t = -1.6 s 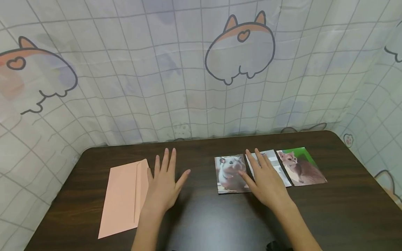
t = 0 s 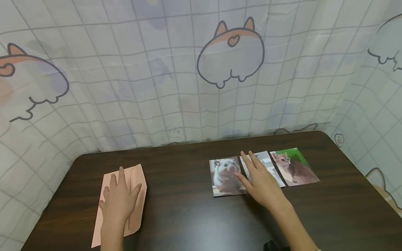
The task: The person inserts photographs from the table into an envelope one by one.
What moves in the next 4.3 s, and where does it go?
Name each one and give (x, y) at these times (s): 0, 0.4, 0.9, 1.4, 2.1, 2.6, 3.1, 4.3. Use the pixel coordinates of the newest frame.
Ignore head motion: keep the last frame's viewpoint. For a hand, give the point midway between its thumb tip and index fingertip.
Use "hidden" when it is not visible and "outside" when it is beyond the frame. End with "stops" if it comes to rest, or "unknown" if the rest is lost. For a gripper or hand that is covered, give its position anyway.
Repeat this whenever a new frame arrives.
pink envelope: (121, 204) (121, 204) (121, 204) (119, 202) (121, 201) (122, 201) (126, 196) (145, 183)
left hand: (133, 173) (126, 179) (122, 181) (118, 184) (122, 189) (120, 192) (122, 193) (139, 178)

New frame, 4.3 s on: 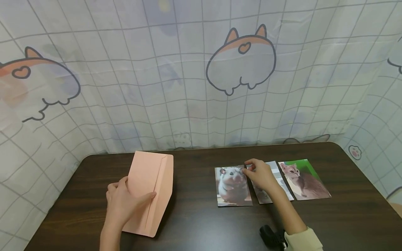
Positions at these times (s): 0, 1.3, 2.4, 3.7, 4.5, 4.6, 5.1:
pink envelope: (148, 193) (164, 186) (166, 179) (178, 179) (189, 180) stops
hamster photograph: (232, 185) (232, 185) (228, 185) (220, 189) (217, 190) stops
left hand: (143, 182) (158, 175) (160, 172) (171, 172) (180, 171) (181, 171) (184, 172)
right hand: (241, 166) (243, 162) (243, 161) (236, 164) (233, 165) stops

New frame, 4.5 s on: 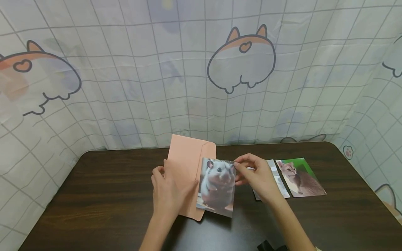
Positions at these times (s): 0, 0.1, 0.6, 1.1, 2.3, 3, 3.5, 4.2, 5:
pink envelope: (188, 176) (189, 176) (190, 177) (192, 178) (199, 179) (201, 179) (202, 179) (208, 181) (211, 182)
left hand: (180, 168) (181, 168) (184, 168) (185, 169) (191, 171) (192, 171) (193, 172) (197, 173) (200, 174)
right hand: (232, 162) (231, 163) (230, 163) (233, 162) (230, 163) (226, 165) stops

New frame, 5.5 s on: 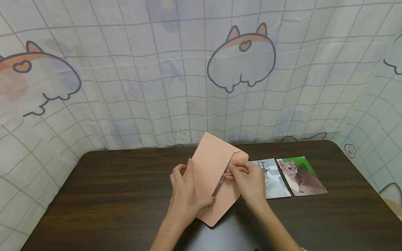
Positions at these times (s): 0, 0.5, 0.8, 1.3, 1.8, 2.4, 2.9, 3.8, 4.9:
pink envelope: (215, 178) (220, 174) (222, 170) (224, 172) (220, 172) (215, 174) (209, 170) stops
hamster photograph: (220, 183) (222, 181) (227, 179) (228, 179) (226, 177) (221, 177) (216, 172) stops
left hand: (201, 175) (202, 177) (201, 177) (200, 182) (199, 183) (195, 185) (191, 183) stops
right hand: (227, 163) (232, 161) (237, 158) (239, 156) (242, 155) (249, 151) (253, 149) (260, 148) (268, 150)

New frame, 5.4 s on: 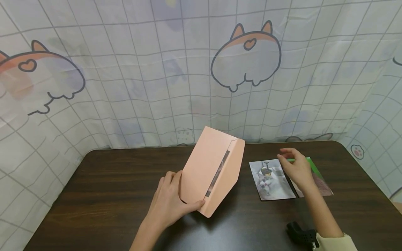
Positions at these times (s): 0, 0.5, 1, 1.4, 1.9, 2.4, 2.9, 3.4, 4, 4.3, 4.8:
pink envelope: (212, 172) (211, 172) (212, 171) (212, 172) (212, 172) (212, 172) (213, 172) (212, 171) (209, 169) (208, 169) (204, 168)
gray and white cat photograph: (272, 179) (272, 179) (272, 179) (272, 179) (271, 180) (271, 179) (271, 179) (270, 179) (267, 179) (265, 178) (263, 178)
left hand: (194, 183) (194, 183) (194, 184) (194, 183) (194, 184) (194, 184) (194, 184) (193, 183) (191, 181) (189, 181) (186, 180)

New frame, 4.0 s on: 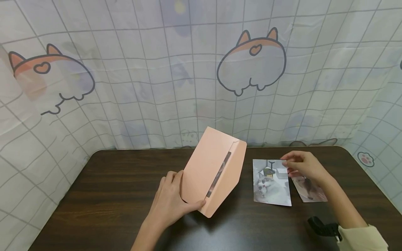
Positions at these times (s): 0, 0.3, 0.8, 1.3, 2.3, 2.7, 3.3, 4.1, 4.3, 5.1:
pink envelope: (213, 172) (212, 171) (208, 170) (207, 169) (205, 168) (204, 168) (198, 167) (203, 167) (204, 168) (210, 169)
hamster photograph: (219, 174) (217, 173) (215, 172) (213, 171) (210, 172) (209, 171) (204, 170) (209, 171) (210, 171) (215, 176)
gray and white cat photograph: (271, 182) (269, 181) (267, 181) (263, 180) (256, 179) (255, 178) (253, 177) (245, 179) (242, 182) (239, 185)
left hand: (195, 183) (193, 182) (190, 181) (188, 180) (186, 180) (186, 180) (181, 179) (185, 181) (186, 181) (191, 183)
right hand: (278, 161) (278, 160) (277, 160) (275, 160) (270, 160) (269, 159) (267, 158) (260, 159) (258, 160) (254, 162)

